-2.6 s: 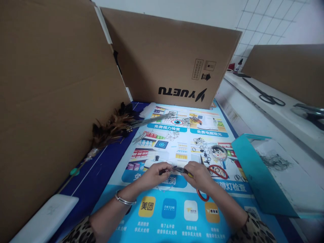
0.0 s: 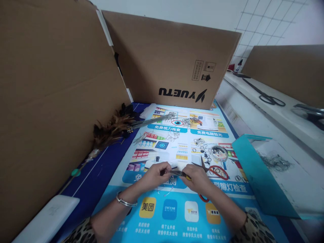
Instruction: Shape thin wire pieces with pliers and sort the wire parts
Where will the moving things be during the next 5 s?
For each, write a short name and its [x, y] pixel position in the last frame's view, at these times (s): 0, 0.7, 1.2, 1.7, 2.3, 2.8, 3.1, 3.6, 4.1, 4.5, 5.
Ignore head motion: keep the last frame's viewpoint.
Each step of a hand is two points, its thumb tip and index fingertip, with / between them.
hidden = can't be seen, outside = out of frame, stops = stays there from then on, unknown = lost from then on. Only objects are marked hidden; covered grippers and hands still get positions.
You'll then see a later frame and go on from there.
left hand: [170, 174]/[169, 175] [167, 170]/[169, 172] [168, 171]/[168, 172] [169, 166]/[169, 170] [168, 162]/[167, 168] [170, 167]/[172, 168] stops

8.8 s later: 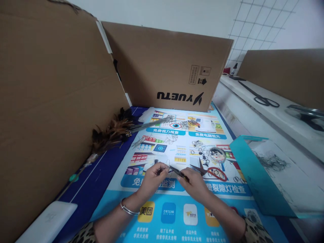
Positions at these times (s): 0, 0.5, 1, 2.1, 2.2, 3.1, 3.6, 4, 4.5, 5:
yellow and black pliers: [182, 175] [181, 175] [181, 176] [182, 173] [182, 174] [178, 170] [183, 170] [183, 171] [183, 167] [183, 168]
left hand: [168, 169]/[168, 171] [168, 171]/[168, 173] [167, 172]/[168, 174] [160, 160]/[161, 162] [160, 160]/[161, 162] [159, 159]/[161, 157] [166, 167]/[171, 164] [166, 166]/[168, 167] [162, 161]/[163, 164] [165, 165]/[168, 167]
right hand: [180, 177]/[182, 180] [180, 178]/[181, 178] [180, 179]/[182, 180] [182, 175]/[184, 173] [181, 174]/[183, 173] [183, 171]/[182, 172] [182, 173]/[182, 171] [182, 173]/[182, 171] [183, 168]/[182, 165] [183, 169]/[181, 165]

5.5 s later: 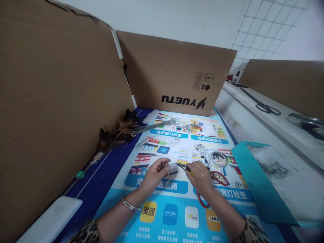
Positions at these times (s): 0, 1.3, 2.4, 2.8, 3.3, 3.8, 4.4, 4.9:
left hand: [169, 167]/[170, 161] [167, 165]/[166, 163] [170, 169]/[168, 167] [169, 169]/[167, 167] [169, 168]/[168, 168] [170, 168]/[172, 165] [171, 169]/[172, 172] [170, 167]/[171, 170]
right hand: [188, 171]/[187, 165] [188, 171]/[187, 167] [186, 173]/[184, 170] stops

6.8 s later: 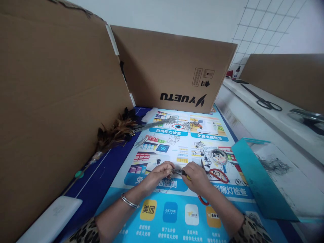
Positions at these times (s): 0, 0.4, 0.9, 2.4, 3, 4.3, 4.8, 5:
left hand: [171, 168]/[171, 175] [170, 169]/[170, 176] [170, 169]/[171, 175] [174, 174]/[173, 173] stops

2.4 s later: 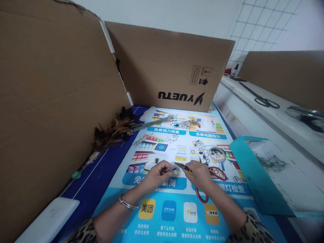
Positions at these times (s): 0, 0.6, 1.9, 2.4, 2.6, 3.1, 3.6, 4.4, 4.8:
yellow and black pliers: [186, 168] [184, 170] stops
right hand: [186, 170]/[187, 169] [184, 172]/[185, 173] [181, 174]/[183, 176] stops

